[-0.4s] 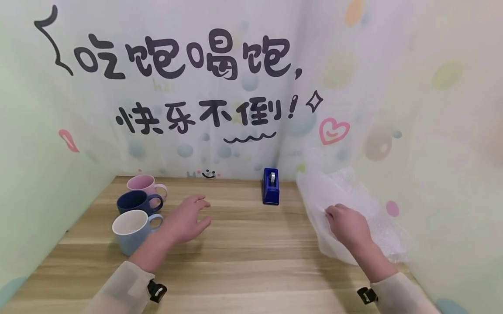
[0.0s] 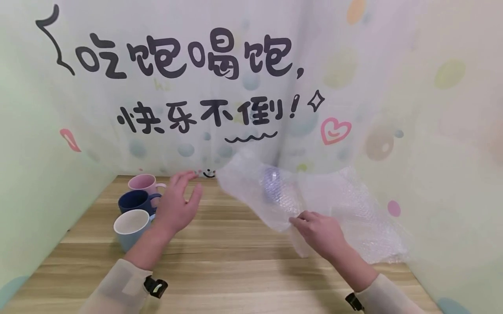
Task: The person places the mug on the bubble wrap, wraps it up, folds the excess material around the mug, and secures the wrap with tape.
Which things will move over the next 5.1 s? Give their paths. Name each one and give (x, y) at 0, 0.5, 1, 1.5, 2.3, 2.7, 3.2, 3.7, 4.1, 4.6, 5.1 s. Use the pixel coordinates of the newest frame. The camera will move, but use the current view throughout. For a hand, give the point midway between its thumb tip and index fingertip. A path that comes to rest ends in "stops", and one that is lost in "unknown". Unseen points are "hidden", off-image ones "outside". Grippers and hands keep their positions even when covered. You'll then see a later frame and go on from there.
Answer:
light blue mug: (132, 229) (132, 229) (132, 229) (132, 229) (140, 231) (142, 232) (215, 199) (249, 219) stops
bubble wrap sheet: (266, 196) (243, 236) (242, 244) (241, 244) (239, 241) (239, 241) (241, 242) (243, 243) stops
left hand: (199, 181) (214, 232) (207, 244) (209, 234) (138, 220) (142, 219) (218, 194) (247, 209) (250, 210) (249, 216) (249, 216)
right hand: (293, 221) (277, 250) (276, 239) stops

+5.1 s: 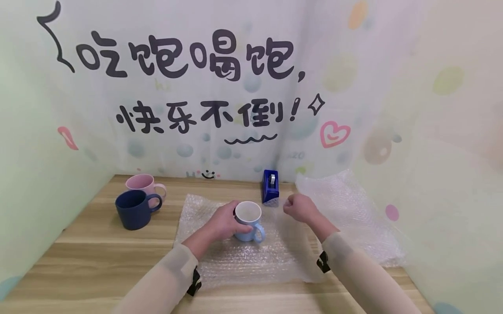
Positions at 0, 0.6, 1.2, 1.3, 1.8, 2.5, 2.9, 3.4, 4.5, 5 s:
bubble wrap sheet: (242, 247) (238, 247) (238, 247) (236, 246) (234, 245) (248, 253) (251, 252) (247, 250) (259, 249) (258, 250)
left hand: (248, 218) (248, 218) (233, 203) (217, 194) (189, 210) (245, 211) (240, 219) stops
right hand: (288, 208) (255, 214) (257, 216) (256, 217) (256, 217) (257, 218) (257, 218) (252, 216) (245, 212) (245, 216)

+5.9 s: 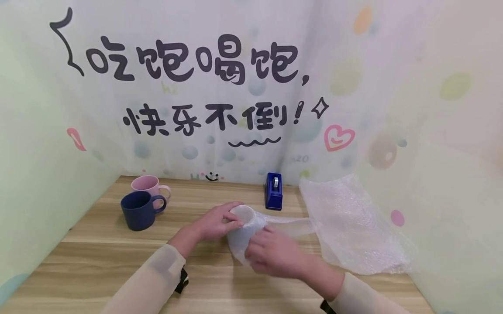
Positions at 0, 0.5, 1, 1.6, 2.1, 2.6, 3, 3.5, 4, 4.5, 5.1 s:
bubble wrap sheet: (251, 235) (247, 231) (245, 232) (246, 235) (246, 234) (246, 234) (257, 226) (256, 225) (253, 225) (244, 230) (243, 229)
left hand: (242, 223) (239, 220) (237, 210) (238, 222) (242, 227) (245, 226) (243, 227) (243, 227) (242, 228) (243, 226) (239, 216)
right hand: (249, 258) (236, 212) (249, 213) (245, 228) (245, 228) (246, 226) (292, 198) (294, 212) (280, 209) (251, 214) (250, 218)

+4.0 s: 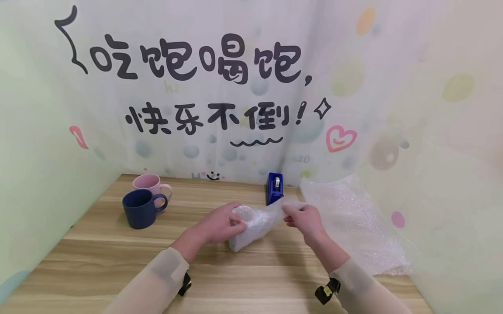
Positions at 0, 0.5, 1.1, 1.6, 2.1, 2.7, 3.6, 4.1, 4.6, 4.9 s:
bubble wrap sheet: (255, 225) (246, 229) (245, 229) (242, 228) (243, 230) (246, 231) stops
left hand: (244, 227) (244, 226) (240, 215) (234, 214) (239, 215) (243, 227) (247, 222) stops
right hand: (282, 209) (252, 213) (251, 218) (245, 228) (244, 226) (245, 226) (249, 226) (264, 196) (279, 191) (276, 192)

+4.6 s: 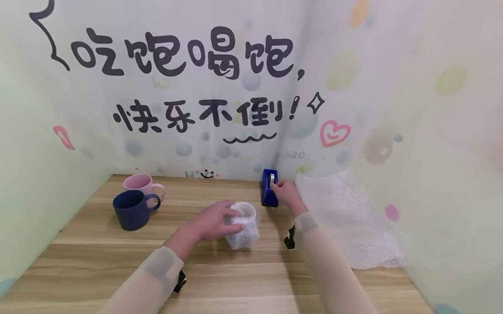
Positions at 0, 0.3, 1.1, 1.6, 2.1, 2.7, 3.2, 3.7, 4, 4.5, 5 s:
strip of clear tape: hidden hidden (272, 181) (273, 184) (272, 187) (273, 193) (270, 207) (270, 205) (271, 199) (270, 204) (268, 193)
right hand: (273, 188) (270, 188) (273, 183) (271, 188) (272, 192) (270, 202) (266, 228) (270, 217) (270, 197) (269, 200) (266, 189)

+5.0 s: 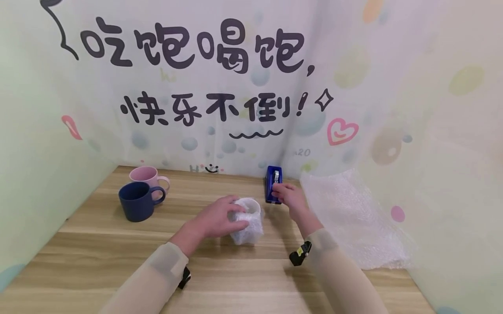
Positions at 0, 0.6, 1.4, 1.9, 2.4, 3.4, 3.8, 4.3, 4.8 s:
strip of clear tape: (273, 190) (269, 188) (248, 195) (247, 194) (247, 199) (246, 204) stops
right hand: (271, 186) (265, 179) (245, 183) (244, 182) (245, 184) (247, 192) (243, 198) stops

